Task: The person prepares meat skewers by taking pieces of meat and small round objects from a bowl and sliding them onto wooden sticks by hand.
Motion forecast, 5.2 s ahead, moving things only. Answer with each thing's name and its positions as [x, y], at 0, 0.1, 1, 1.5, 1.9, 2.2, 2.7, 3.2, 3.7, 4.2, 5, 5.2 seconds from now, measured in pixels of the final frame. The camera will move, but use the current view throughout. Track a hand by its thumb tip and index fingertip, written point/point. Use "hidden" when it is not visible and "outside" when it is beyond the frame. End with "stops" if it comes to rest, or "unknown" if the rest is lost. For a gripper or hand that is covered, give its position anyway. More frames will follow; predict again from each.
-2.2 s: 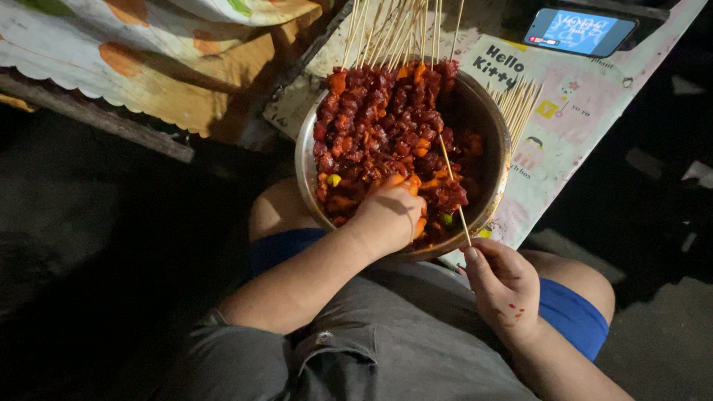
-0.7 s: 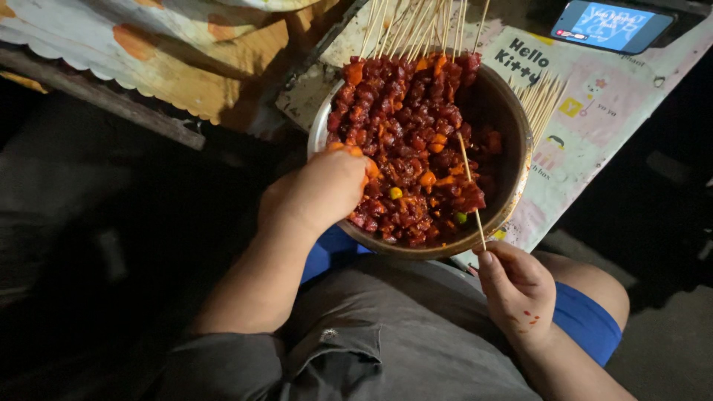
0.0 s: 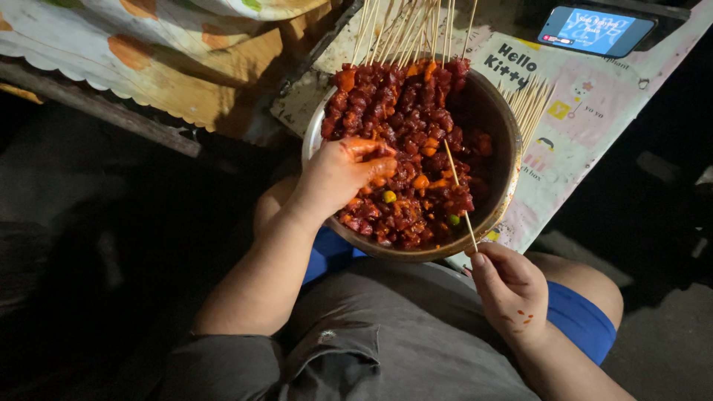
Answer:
wooden skewer threaded with meat: [461, 197] [453, 200] [445, 203] [431, 210] [429, 212] [429, 212] [432, 217] [438, 219] [438, 214] [444, 211] [444, 201] [442, 200]
red marinated meat piece: [381, 150] [386, 157] [395, 147] [391, 143] [388, 147] [390, 152] [404, 167] [414, 179] [422, 176] [441, 196] [438, 182] [438, 184]
left hand: [394, 161]/[391, 153] [385, 145]/[396, 144] [399, 154]/[402, 135] [384, 138]/[399, 130] [390, 141]/[398, 137] [394, 149]/[399, 142] [407, 163]/[411, 159] [424, 177]/[432, 175] [406, 159]/[427, 158] [439, 182]/[460, 189] [460, 215]/[466, 211] [440, 190]/[450, 174]
right hand: [479, 260]/[473, 250] [474, 262]/[468, 251] [469, 264]/[461, 254] [460, 268]/[456, 259] [457, 268]/[452, 259] [455, 267]/[454, 258] [459, 270]/[453, 266] [463, 274]/[454, 267] [462, 272]/[455, 267] [464, 278]/[459, 269] [464, 269]/[458, 260] [466, 268]/[461, 260]

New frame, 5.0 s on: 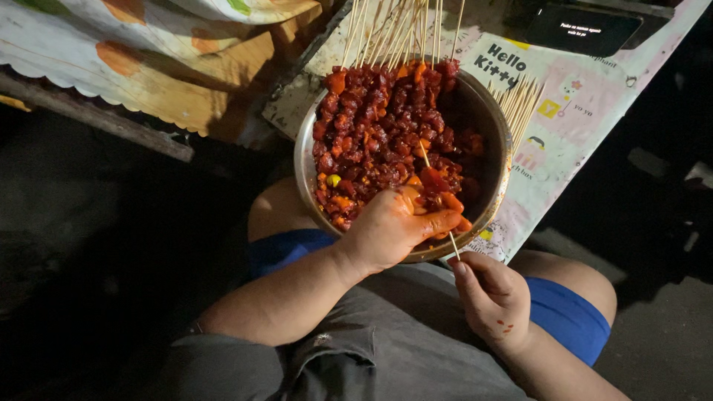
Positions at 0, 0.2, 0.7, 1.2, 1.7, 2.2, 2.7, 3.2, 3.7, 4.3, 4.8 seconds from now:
wooden skewer threaded with meat: [440, 200] [438, 200] [438, 201] [467, 192] [482, 188] [475, 191] [460, 192] [444, 198] [444, 198] [426, 205] [424, 210]
red marinated meat piece: [433, 182] [433, 183] [438, 193] [465, 185] [482, 182] [473, 185] [458, 187] [442, 193] [442, 194] [425, 203] [423, 208]
red marinated meat piece: hidden hidden hidden hidden hidden hidden [395, 147] [382, 149] [374, 153] [389, 144] [393, 154]
left hand: [455, 214]/[461, 211] [435, 190]/[445, 174] [436, 191]/[455, 192] [394, 156]/[392, 141] [387, 149]/[394, 146] [391, 150]/[397, 148] [400, 158]/[407, 141] [396, 151]/[398, 140] [393, 164]/[386, 154] [377, 130]/[402, 135] [387, 136]/[404, 144]
right hand: [460, 268]/[454, 260] [462, 267]/[457, 259] [463, 268]/[457, 262] [482, 259]/[473, 255] [490, 258]/[481, 254] [487, 262]/[478, 257] [477, 260]/[469, 253] [469, 263]/[461, 253] [468, 263]/[460, 254] [458, 268]/[450, 265] [458, 270]/[449, 265]

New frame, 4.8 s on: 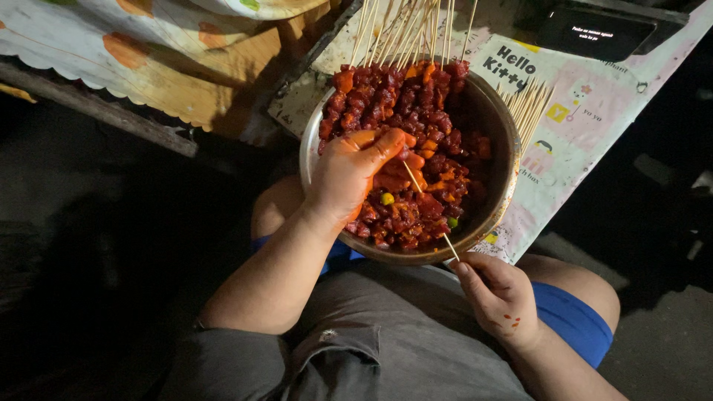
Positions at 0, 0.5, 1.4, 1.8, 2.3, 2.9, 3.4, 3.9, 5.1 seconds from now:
wooden skewer threaded with meat: [429, 208] [434, 211] [441, 207] [447, 201] [479, 186] [499, 182] [485, 184] [485, 186] [448, 199]
red marinated meat piece: [428, 206] [434, 209] [442, 208] [449, 202] [480, 186] [499, 182] [485, 184] [485, 186] [449, 200]
red marinated meat piece: [399, 150] [413, 161] [429, 175] [445, 178] [474, 161] [496, 155] [479, 159] [478, 160] [439, 179]
red marinated meat piece: hidden hidden hidden hidden hidden hidden hidden [425, 154] [424, 136]
left hand: [393, 133]/[410, 141] [410, 149]/[433, 155] [423, 165]/[445, 173] [434, 180]/[446, 159] [404, 155]/[403, 148] [424, 161]/[420, 171] [431, 159]/[431, 163] [422, 157]/[430, 148] [417, 127]/[430, 120]
right hand: [462, 268]/[452, 263] [462, 268]/[455, 263] [466, 268]/[464, 260] [471, 268]/[462, 262] [490, 256]/[481, 253] [504, 255]/[495, 251] [495, 254]/[484, 252] [495, 255]/[484, 250] [473, 264]/[467, 255]

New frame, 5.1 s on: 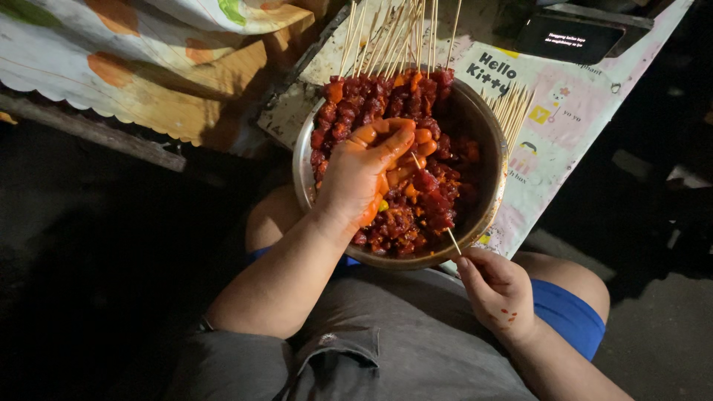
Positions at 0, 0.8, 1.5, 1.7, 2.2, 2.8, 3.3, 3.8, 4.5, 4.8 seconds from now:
wooden skewer threaded with meat: [436, 200] [440, 202] [449, 199] [449, 199] [437, 204] [439, 205] [440, 206] [449, 195] stops
red marinated meat piece: [426, 182] [430, 184] [442, 181] [443, 181] [429, 191] [432, 194] [433, 195] [446, 175] [442, 186] [443, 184]
red marinated meat piece: [408, 140] [418, 153] [440, 156] [434, 157] [419, 162] [423, 172] [426, 171] [439, 150] [435, 163] [435, 162]
left hand: [400, 132]/[413, 125] [408, 146]/[419, 139] [415, 160]/[433, 140] [409, 152]/[425, 134] [404, 147]/[415, 138] [415, 159]/[432, 159] [413, 165]/[423, 158] [430, 180]/[429, 149] [462, 214]/[471, 213] [465, 205]/[475, 204]

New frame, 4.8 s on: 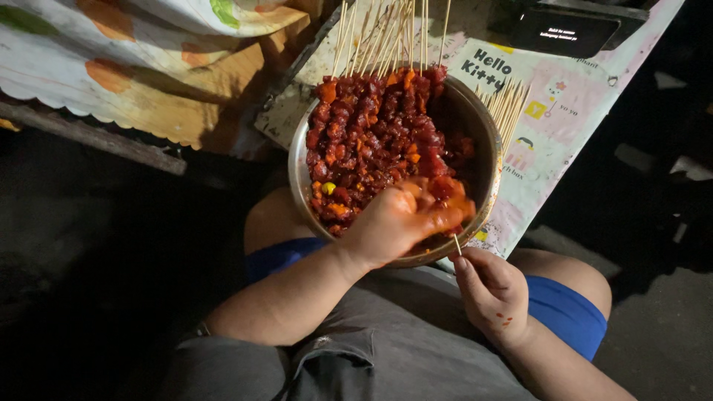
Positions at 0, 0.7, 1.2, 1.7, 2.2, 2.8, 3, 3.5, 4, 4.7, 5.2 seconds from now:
wooden skewer threaded with meat: [442, 196] [438, 203] [437, 199] [438, 199] [443, 197] [445, 199] [439, 201] [436, 210] [439, 208] [441, 208] [445, 205]
red marinated meat piece: [432, 164] [429, 174] [424, 168] [426, 170] [433, 166] [434, 168] [425, 172] [417, 164] [424, 170] [425, 168] [429, 158]
left hand: [460, 209]/[470, 207] [448, 198]/[460, 208] [444, 184]/[461, 195] [449, 195]/[464, 213] [453, 204]/[463, 202] [451, 194]/[467, 176] [415, 151]/[430, 137] [426, 163]/[437, 155] [416, 155]/[431, 153] [413, 157]/[431, 152] [436, 172]/[441, 154]

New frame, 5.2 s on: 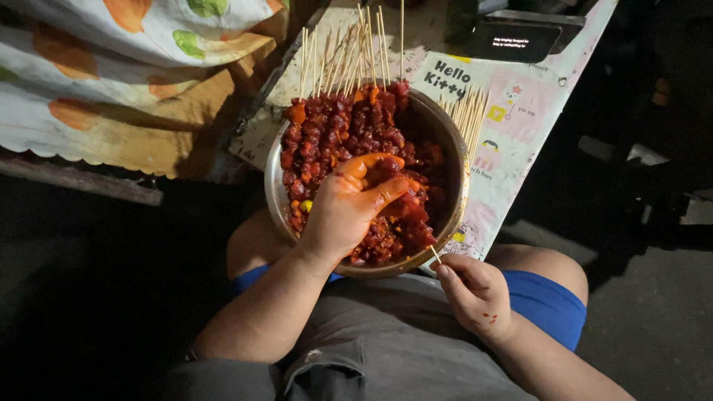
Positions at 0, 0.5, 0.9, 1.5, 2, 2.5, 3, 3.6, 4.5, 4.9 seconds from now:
wooden skewer threaded with meat: [412, 212] [415, 202] [405, 216] [279, 112] [302, 107] [313, 115] stops
red marinated meat piece: [408, 202] [409, 187] hidden hidden hidden hidden hidden hidden hidden hidden
bare wooden skewer: hidden hidden hidden hidden hidden hidden hidden hidden [524, 137] [489, 176]
small round yellow-green citrus: hidden hidden hidden [360, 215] [360, 215] [360, 215] [360, 215] [360, 215] [431, 168] [416, 169]
left hand: [398, 181]/[401, 164] [391, 182]/[378, 137] [409, 219]/[419, 204] [292, 135]/[280, 131] [318, 142]/[298, 120] [388, 217]/[375, 183] [386, 220]/[377, 185] [360, 199]/[345, 173] [407, 227]/[416, 165] [372, 205]/[386, 178]
right hand: [442, 269]/[434, 268] [449, 265]/[439, 262] [448, 268]/[434, 273] [452, 271]/[431, 271] [463, 268]/[445, 266] [479, 152]/[493, 163] [469, 160]/[478, 164] [513, 176]/[510, 181] [525, 212]/[516, 201] [509, 249]/[489, 241]

